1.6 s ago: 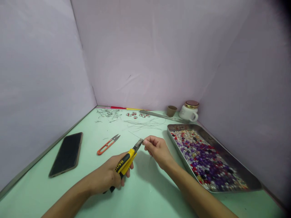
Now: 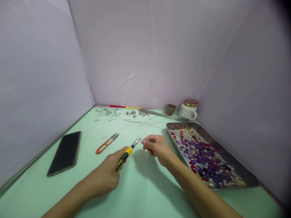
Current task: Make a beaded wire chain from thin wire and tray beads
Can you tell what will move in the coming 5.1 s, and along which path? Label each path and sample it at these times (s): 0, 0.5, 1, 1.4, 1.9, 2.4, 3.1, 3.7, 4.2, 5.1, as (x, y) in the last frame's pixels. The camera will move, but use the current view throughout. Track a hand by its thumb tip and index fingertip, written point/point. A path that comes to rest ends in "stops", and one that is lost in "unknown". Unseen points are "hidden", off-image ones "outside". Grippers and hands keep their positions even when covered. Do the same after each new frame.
long thin wire: (149, 147) (149, 146) (150, 146) (149, 147) (149, 147) (150, 147) (150, 153) (150, 150) (149, 151) (149, 153)
left hand: (117, 173)/(130, 161) (116, 182)/(129, 170) (116, 182)/(130, 168) (113, 182)/(130, 166) (115, 185)/(133, 164) (116, 180)/(129, 169) (117, 173)/(130, 156) (115, 173)/(128, 162) (114, 179)/(127, 166) (115, 172)/(131, 159)

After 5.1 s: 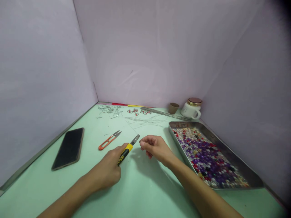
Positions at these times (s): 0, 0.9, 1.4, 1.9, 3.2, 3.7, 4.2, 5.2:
yellow and black pliers: (126, 152) (125, 154) (125, 154) (125, 155) (128, 153) (127, 159) (129, 151) (125, 155)
long thin wire: (151, 151) (156, 148) (156, 148) (157, 149) (156, 151) (157, 147) (156, 160) (154, 149)
left hand: (117, 168)/(133, 156) (115, 177)/(135, 158) (113, 178)/(132, 161) (114, 179)/(133, 161) (120, 170)/(134, 152) (116, 181)/(134, 162) (117, 169)/(129, 143) (117, 176)/(132, 166)
right hand: (141, 143)/(141, 145) (149, 140)/(145, 143) (148, 140)/(145, 143) (149, 141)/(149, 148) (149, 144)/(148, 149) (148, 139)/(145, 142) (146, 143)/(144, 147) (144, 141)/(143, 144)

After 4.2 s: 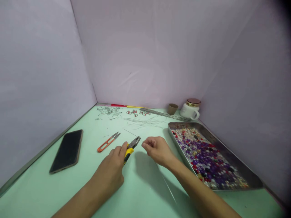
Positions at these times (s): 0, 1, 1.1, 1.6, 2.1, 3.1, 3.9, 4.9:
yellow and black pliers: (128, 153) (124, 157) (123, 160) (126, 153) (122, 158) (124, 153) (129, 172) (128, 163)
long thin wire: (156, 161) (153, 151) (154, 150) (154, 161) (153, 152) (153, 154) (158, 157) (159, 146)
left hand: (116, 172)/(128, 145) (116, 179)/(131, 168) (111, 182)/(131, 163) (113, 170)/(126, 145) (116, 179)/(131, 165) (115, 171)/(128, 159) (113, 194)/(132, 187) (121, 181)/(138, 158)
right hand: (145, 144)/(143, 148) (144, 142)/(142, 145) (145, 141)/(142, 143) (143, 145)/(141, 149) (143, 141)/(143, 145) (142, 143)/(144, 150) (151, 136)/(150, 133) (156, 140)/(157, 144)

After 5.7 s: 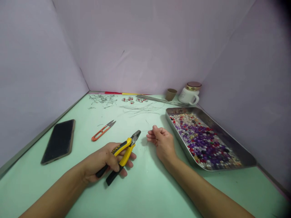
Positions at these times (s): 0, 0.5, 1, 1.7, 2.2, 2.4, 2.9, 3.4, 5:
yellow and black pliers: (124, 151) (124, 151) (124, 152) (122, 152) (122, 152) (122, 152) (121, 151) (118, 143) (115, 145)
left hand: (118, 170)/(132, 154) (116, 172)/(133, 157) (117, 173)/(133, 157) (114, 173)/(132, 156) (114, 173)/(133, 155) (112, 172)/(131, 158) (112, 170)/(127, 162) (113, 159)/(124, 143) (115, 157)/(120, 143)
right hand: (153, 126)/(154, 132) (154, 125)/(154, 132) (152, 127)/(153, 132) (153, 126)/(156, 132) (153, 126)/(155, 132) (153, 126)/(155, 132) (152, 128)/(154, 135) (147, 133)/(144, 132) unknown

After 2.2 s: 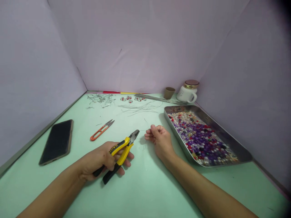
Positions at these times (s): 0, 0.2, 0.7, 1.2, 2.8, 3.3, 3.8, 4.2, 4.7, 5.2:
yellow and black pliers: (121, 151) (121, 151) (119, 150) (116, 142) (113, 144) (114, 145) (113, 141) (113, 138) (119, 152) (121, 149)
long thin wire: (154, 131) (154, 131) (153, 132) (151, 133) hidden (161, 135) (154, 119) stops
short thin wire piece: hidden hidden hidden hidden (131, 138) (131, 138) (131, 138) (129, 139) (143, 139) (144, 135)
left hand: (112, 172)/(131, 153) (111, 171)/(130, 156) (111, 169)/(125, 160) (112, 158)/(122, 142) (114, 156)/(119, 142) (116, 155)/(120, 148) unknown
right hand: (151, 125)/(153, 131) (151, 124)/(153, 131) (151, 126)/(153, 133) (146, 131)/(143, 131) unknown

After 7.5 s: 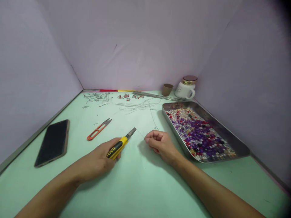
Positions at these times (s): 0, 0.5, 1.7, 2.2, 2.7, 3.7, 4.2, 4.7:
yellow and black pliers: (118, 148) (124, 155) (126, 157) (122, 163) (121, 165) (122, 164) (113, 138) (105, 141)
short thin wire piece: (141, 134) (144, 138) (146, 137) (144, 140) (143, 141) (143, 140) (144, 136) (131, 147)
left hand: (115, 165)/(124, 155) (119, 168)/(133, 157) (112, 175)/(128, 146) (112, 187)/(130, 167) (112, 190)/(126, 173) (114, 187)/(129, 172) (116, 144)/(115, 131) (128, 149)/(128, 152)
right hand: (145, 140)/(146, 141) (144, 139)/(143, 143) (146, 136)/(145, 140) (144, 141)/(149, 146) (142, 143)/(147, 148) (142, 143)/(148, 147) (144, 137)/(141, 139) (131, 156)/(130, 140)

